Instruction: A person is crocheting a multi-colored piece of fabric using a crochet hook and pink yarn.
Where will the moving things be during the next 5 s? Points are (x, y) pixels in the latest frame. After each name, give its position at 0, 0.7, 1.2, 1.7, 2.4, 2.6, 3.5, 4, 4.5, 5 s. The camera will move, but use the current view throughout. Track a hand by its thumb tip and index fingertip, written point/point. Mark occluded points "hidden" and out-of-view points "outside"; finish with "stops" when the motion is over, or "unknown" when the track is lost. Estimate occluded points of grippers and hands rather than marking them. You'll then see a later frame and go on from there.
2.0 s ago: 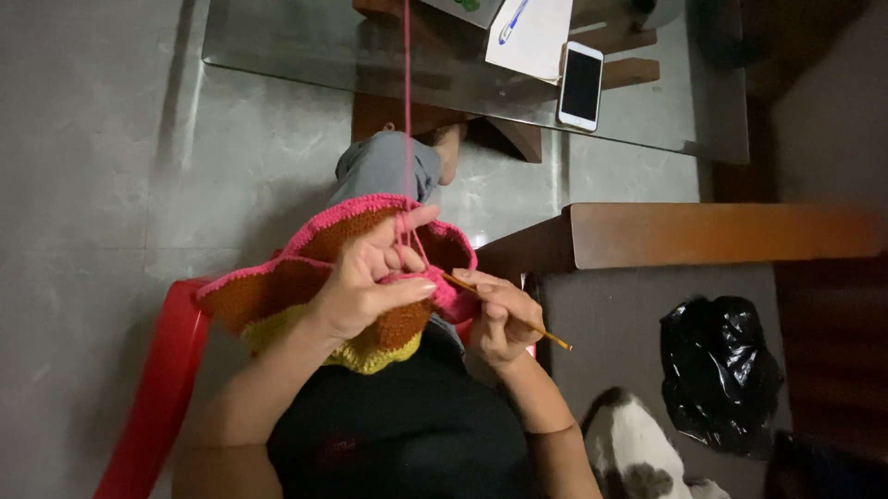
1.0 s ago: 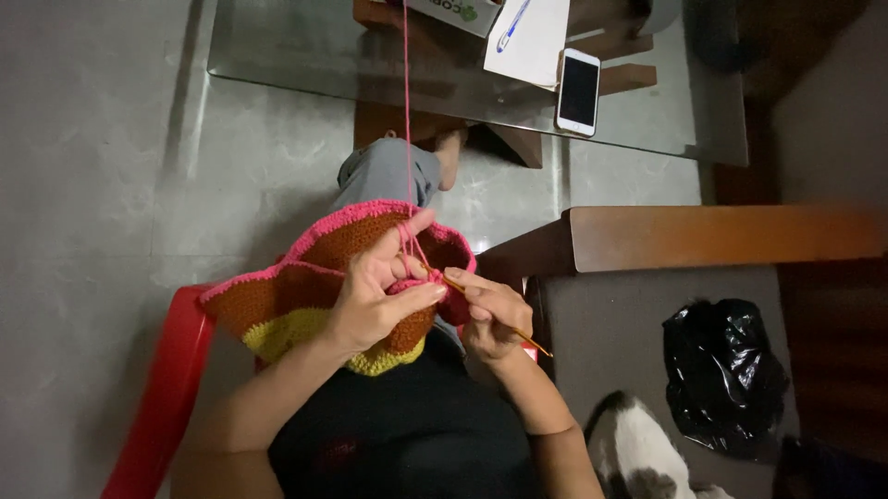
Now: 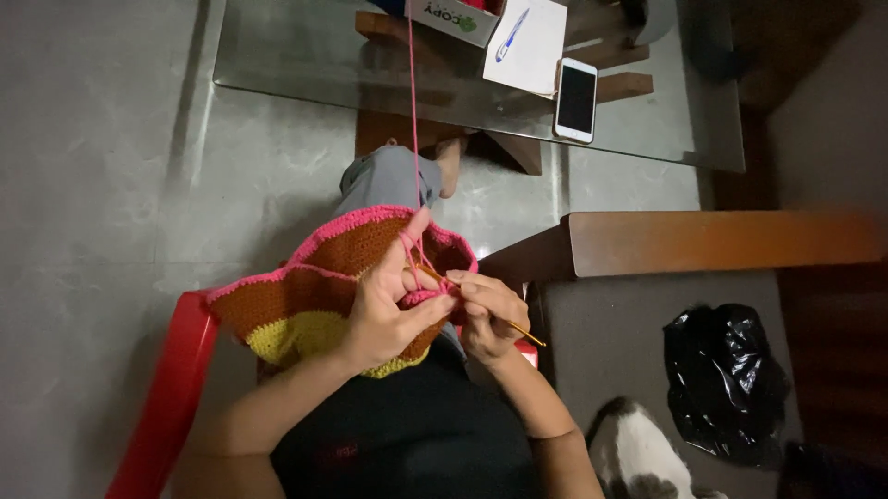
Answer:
golden crochet hook: (483, 305) (493, 282) (505, 287) (510, 300) (510, 289) (507, 291) (495, 272) (503, 276) (500, 302) (492, 282)
left hand: (447, 304)/(418, 214) (453, 301)/(423, 210) (441, 300)/(427, 209) (439, 305)/(432, 216) (435, 305)/(436, 228) (428, 301)/(438, 231) (453, 294)/(424, 205) (440, 296)/(429, 210) (417, 299)/(437, 231) (441, 303)/(426, 212)
right hand: (469, 310)/(462, 291) (498, 279)/(478, 275) (514, 284)/(491, 281) (507, 298)/(485, 293) (517, 284)/(498, 284) (513, 285)/(496, 288) (501, 263)/(484, 268) (514, 270)/(493, 274) (494, 302)/(476, 299) (486, 276)/(474, 280)

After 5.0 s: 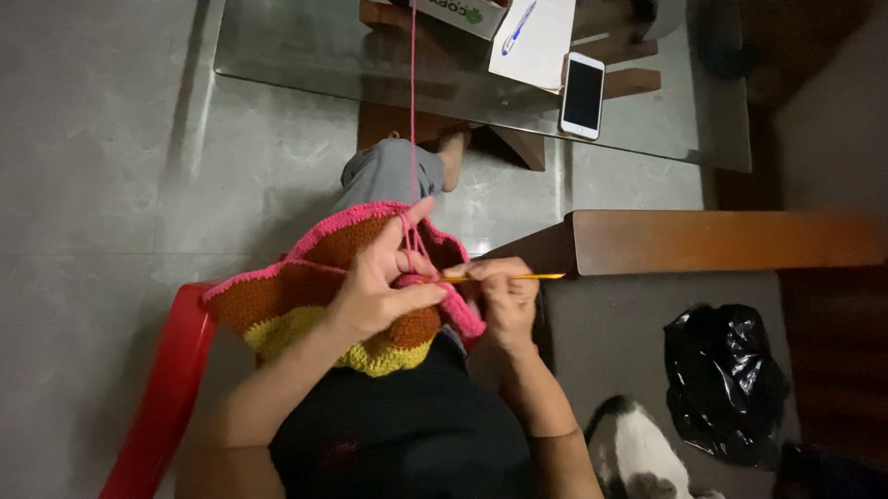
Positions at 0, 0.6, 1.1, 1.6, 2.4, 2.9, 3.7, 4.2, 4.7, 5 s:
brown, yellow and pink crochet piece: (340, 283) (354, 227) (389, 211) (385, 225) (385, 232) (383, 233) (377, 236) stops
golden crochet hook: (495, 277) (480, 118) (506, 214) (466, 273) (480, 269) (472, 268) (448, 306) (494, 299) (454, 293) (483, 305)
pink yarn strand: (412, 139) (382, 29) (357, 86) (384, 130) (389, 138) stops
left hand: (443, 298)/(429, 205) (405, 135)/(397, 71) (421, 226)/(431, 169) (414, 282)/(385, 190) (414, 289)/(376, 189) (419, 287)/(390, 207) (425, 295)/(398, 218) (411, 287)/(393, 220) (423, 291)/(396, 215) (419, 293)/(394, 214)
right hand: (489, 271)/(477, 275) (437, 107)/(418, 104) (464, 203)/(447, 198) (454, 267)/(444, 262) (480, 260)/(463, 266) (486, 256)/(468, 259) (432, 301)/(428, 288) (494, 299)/(472, 293) (433, 290)/(433, 278) (473, 302)/(454, 287)

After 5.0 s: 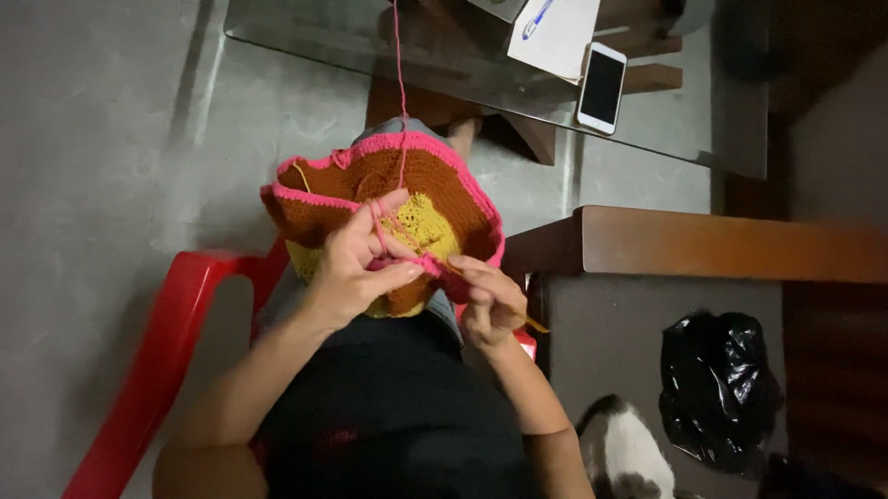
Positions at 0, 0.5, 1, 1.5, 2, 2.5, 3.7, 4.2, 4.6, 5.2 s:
golden crochet hook: (488, 294) (485, 280) (494, 288) (506, 288) (501, 279) (494, 264) (482, 273) (470, 277) (481, 267) (501, 275)
left hand: (424, 276)/(404, 193) (437, 284)/(418, 201) (436, 280)/(411, 186) (422, 292)/(427, 197) (419, 289)/(437, 220) (434, 280)/(425, 196) (442, 268)/(404, 182) (424, 284)/(400, 191) (424, 286)/(415, 202) (421, 280)/(420, 211)
right hand: (479, 289)/(460, 273) (470, 272)/(463, 267) (484, 284)/(467, 267) (508, 288)/(487, 281) (508, 275)/(488, 274) (510, 259)/(489, 262) (470, 265)/(459, 262) (444, 271)/(439, 264) (484, 260)/(468, 257) (503, 267)/(484, 274)

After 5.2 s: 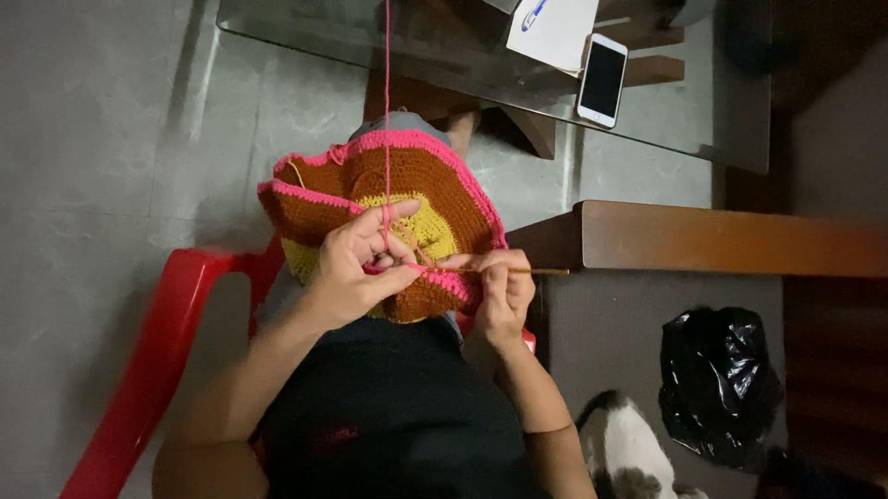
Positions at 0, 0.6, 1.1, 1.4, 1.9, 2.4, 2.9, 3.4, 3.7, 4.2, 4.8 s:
golden crochet hook: (499, 270) (486, 306) (496, 280) (462, 289) (507, 300) (468, 289) (504, 297) (496, 305) (495, 312) (512, 314) (496, 264)
pink yarn strand: (387, 122) (392, 122) (399, 122) (407, 119) (392, 123) (414, 122) (405, 127) stops
left hand: (419, 276)/(417, 206) (421, 275)/(424, 217) (444, 283)/(432, 200) (438, 278)/(418, 190) (423, 277)/(418, 199) (442, 282)/(426, 191) (430, 287)/(427, 199) (437, 295)/(443, 210) (433, 290)/(438, 207) (425, 291)/(444, 218) (446, 280)/(436, 198)
right hand: (502, 263)/(483, 269) (473, 310)/(455, 285) (488, 277)/(469, 269) (440, 282)/(443, 270) (507, 298)/(486, 290) (449, 289)/(449, 272) (500, 295)/(479, 280) (485, 297)/(472, 287) (479, 310)/(468, 292) (505, 312)/(484, 298) (502, 257)/(482, 260)

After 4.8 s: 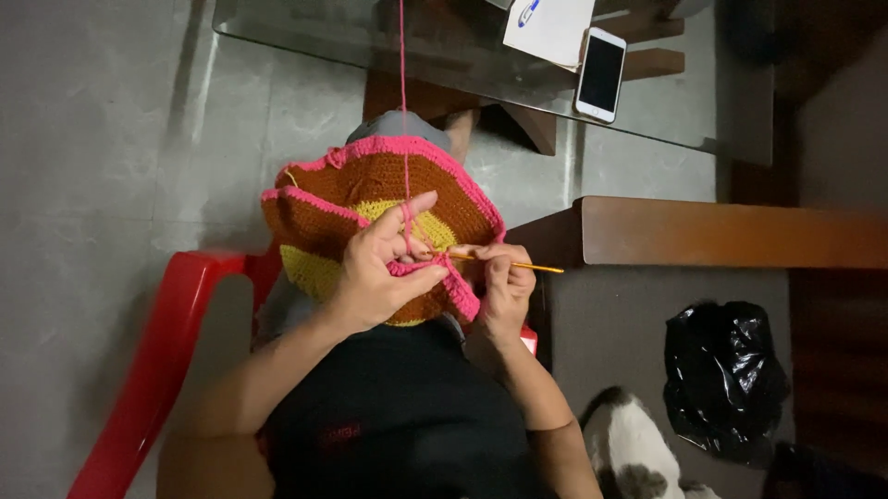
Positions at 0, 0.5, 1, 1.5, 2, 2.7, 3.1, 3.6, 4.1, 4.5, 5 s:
golden crochet hook: (497, 262) (503, 261) (498, 260) (490, 263) (494, 257) (480, 260) (497, 258) (466, 291) (487, 298) (493, 279) (502, 267)
pink yarn strand: (405, 125) (407, 126) (402, 126) (402, 126) (414, 128) (395, 128) (395, 128) (403, 126) (392, 125) (408, 129) (386, 131)
left hand: (446, 278)/(435, 197) (435, 283)/(432, 204) (431, 277)/(439, 212) (435, 257)/(438, 257) (440, 257)/(441, 267) (419, 272)/(412, 200) (417, 273)/(425, 211) (423, 271)/(422, 203) (418, 269)/(421, 236) (437, 277)/(443, 232) (392, 262)/(382, 275)
right hand: (503, 255)/(483, 258) (511, 252)/(493, 258) (512, 252)/(489, 259) (464, 264)/(466, 244) (473, 252)/(462, 258) (474, 250)/(458, 251) (494, 250)/(475, 260) (433, 284)/(433, 275) (484, 297)/(462, 281) (475, 269)/(458, 269) (502, 262)/(480, 267)

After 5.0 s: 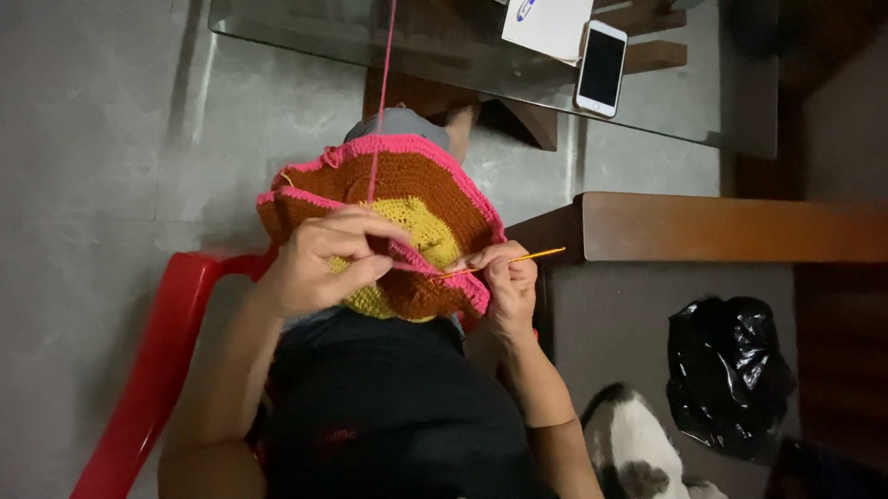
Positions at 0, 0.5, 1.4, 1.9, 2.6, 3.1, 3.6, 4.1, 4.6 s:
golden crochet hook: (499, 263) (471, 288) (479, 287) (502, 290) (473, 291) (504, 294) (495, 301) (509, 302) (490, 282)
pink yarn strand: (379, 128) (422, 123) (415, 124) (411, 122) (417, 121) (406, 122) (417, 122) stops
left hand: (387, 260)/(378, 273) (438, 273)/(419, 190) (435, 276)/(419, 197) (437, 279)/(430, 198) (445, 271)/(433, 190) (435, 273)/(426, 196) (437, 277)/(433, 197) (432, 278)/(436, 207) (424, 280)/(438, 221)
right hand: (499, 258)/(477, 264) (449, 276)/(452, 260) (457, 279)/(449, 265) (488, 281)/(468, 270) (449, 281)/(448, 264) (494, 287)/(473, 273) (475, 292)/(466, 279) (498, 298)/(483, 287) (497, 272)/(481, 278)

